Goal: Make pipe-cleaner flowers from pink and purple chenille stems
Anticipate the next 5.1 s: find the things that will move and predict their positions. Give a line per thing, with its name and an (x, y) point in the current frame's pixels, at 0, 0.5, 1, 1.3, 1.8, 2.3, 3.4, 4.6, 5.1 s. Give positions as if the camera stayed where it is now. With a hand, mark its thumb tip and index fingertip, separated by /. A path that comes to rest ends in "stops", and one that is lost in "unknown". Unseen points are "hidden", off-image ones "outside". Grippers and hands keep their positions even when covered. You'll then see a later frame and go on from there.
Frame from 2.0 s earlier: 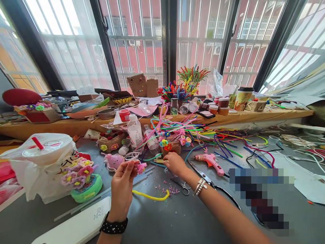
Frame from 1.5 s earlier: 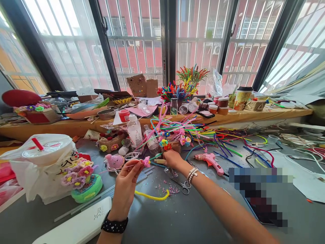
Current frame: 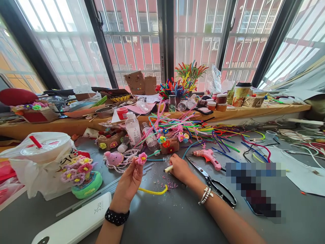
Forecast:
pink pipe-cleaner flower: (142, 159) (152, 172) (156, 172) (160, 170) (155, 162) (154, 159) (158, 161) stops
cream-yellow lighter: (169, 169) (176, 170) (176, 175) (178, 175) (174, 160) (167, 167) (166, 169) stops
left hand: (134, 163)/(135, 159) (151, 164)/(148, 163) (155, 165)/(152, 165) (157, 166)/(157, 166) (150, 163)/(150, 161) (149, 162)/(148, 160) (152, 164)/(149, 162) stops
right hand: (171, 169)/(170, 167) (163, 169)/(161, 167) (161, 174)/(160, 175) (164, 172)/(163, 174) (170, 166)/(171, 169) (169, 159)/(167, 178) stops

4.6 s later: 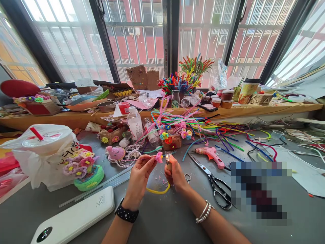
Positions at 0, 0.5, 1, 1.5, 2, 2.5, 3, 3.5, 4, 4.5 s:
pink pipe-cleaner flower: (159, 157) (160, 157) (160, 158) (160, 158) (157, 156) (150, 154) (150, 148) (151, 147) stops
cream-yellow lighter: (169, 165) (167, 165) (168, 165) (168, 165) (172, 163) (165, 159) (153, 162) (163, 161) stops
small silver scissors: (187, 178) (187, 178) (187, 178) (187, 178) (187, 178) (185, 177) (183, 177) (181, 177) (186, 187) (190, 180)
left hand: (153, 160)/(149, 158) (153, 159)/(150, 157) (154, 159)/(151, 158) (154, 160)/(150, 158) (151, 159)/(148, 157) (141, 156)/(140, 155) (139, 156)/(140, 150) (150, 159)/(151, 152) (157, 161)/(149, 160) (154, 160)/(154, 157)
right hand: (170, 156)/(171, 173) (169, 156)/(170, 174) (170, 156)/(170, 174) (170, 155)/(170, 174) (178, 153)/(169, 166) (168, 164)/(166, 162) (158, 162)/(156, 155) (186, 181)/(185, 179) (198, 188)/(194, 184) (198, 187)/(196, 189)

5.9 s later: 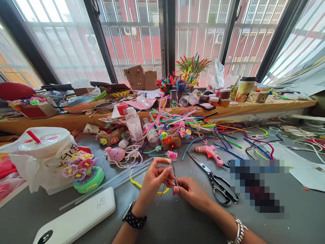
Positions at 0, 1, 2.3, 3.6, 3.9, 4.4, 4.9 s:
small silver scissors: (176, 180) (179, 175) (176, 175) stops
left hand: (171, 168)/(169, 164) (177, 173)/(173, 175) (179, 176)/(174, 179) (176, 172)/(175, 177) stops
right hand: (174, 187)/(178, 197) (175, 180)/(185, 188) (173, 184)/(172, 191) (174, 182)/(178, 193) (176, 184)/(178, 193) (173, 185)/(181, 194) (173, 183)/(181, 194)

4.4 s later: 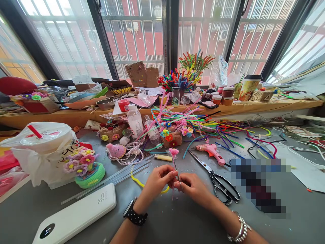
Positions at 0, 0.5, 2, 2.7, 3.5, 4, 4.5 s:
pink pipe-cleaner flower: (174, 152) (172, 152) (154, 144) stops
pink hot glue gun: (211, 150) (211, 150) (211, 150) (210, 149) (215, 141) (223, 132) (222, 132)
left hand: (179, 172)/(176, 178) (178, 172)/(176, 177) (165, 161)/(165, 165) stops
right hand: (174, 183)/(181, 192) (173, 180)/(182, 192) (180, 179)/(180, 179) (219, 154)/(218, 153) (220, 146)/(218, 141) (227, 141)/(223, 139) (226, 142)/(223, 143)

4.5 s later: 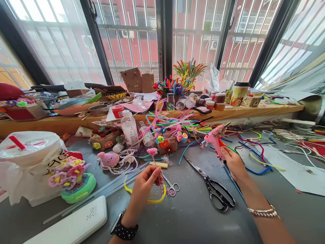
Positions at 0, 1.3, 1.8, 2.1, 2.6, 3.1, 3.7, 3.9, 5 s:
pink pipe-cleaner flower: (152, 151) (152, 151) (154, 152) (158, 156) (151, 130) (162, 119) (168, 124) (169, 124) (166, 129)
pink hot glue gun: (215, 138) (210, 139) (204, 150) (204, 154) (205, 155) (208, 154) (203, 153) (203, 153) (207, 154)
left hand: (161, 170)/(161, 174) (160, 170)/(161, 174) (161, 171)/(161, 173) (161, 172)/(163, 172) (158, 148)/(158, 146) (165, 128)/(164, 129) (167, 131)/(167, 128) (167, 131)/(167, 130) (166, 135)/(163, 131)
right hand: (220, 148)/(218, 148) (219, 149)/(220, 143) (214, 156)/(212, 152) (213, 158)/(212, 155) (212, 154)/(210, 150) (213, 154)/(211, 149) (211, 155)/(209, 150) (210, 155)/(209, 150) (228, 154)/(225, 148)

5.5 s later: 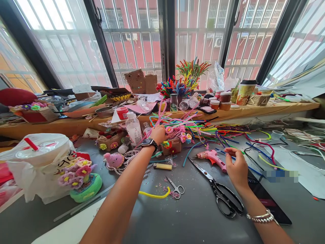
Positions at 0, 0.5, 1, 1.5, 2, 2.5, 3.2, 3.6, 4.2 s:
pink pipe-cleaner flower: (169, 130) (165, 128) (159, 139) stops
left hand: (169, 136)/(166, 133) (169, 135)/(166, 134) (156, 143)/(159, 138) (164, 149)/(156, 137) (151, 160)/(148, 154) (151, 161)/(151, 155) (153, 141)/(160, 133) (151, 133)/(158, 127) (165, 130)/(170, 124)
right hand: (228, 155)/(226, 150) (227, 154)/(225, 150) (226, 155)/(225, 150) (224, 154)/(223, 150) (208, 151)/(204, 149) (193, 126)/(187, 117) (193, 117)/(186, 109) (203, 126)/(192, 120) (205, 132)/(206, 126)

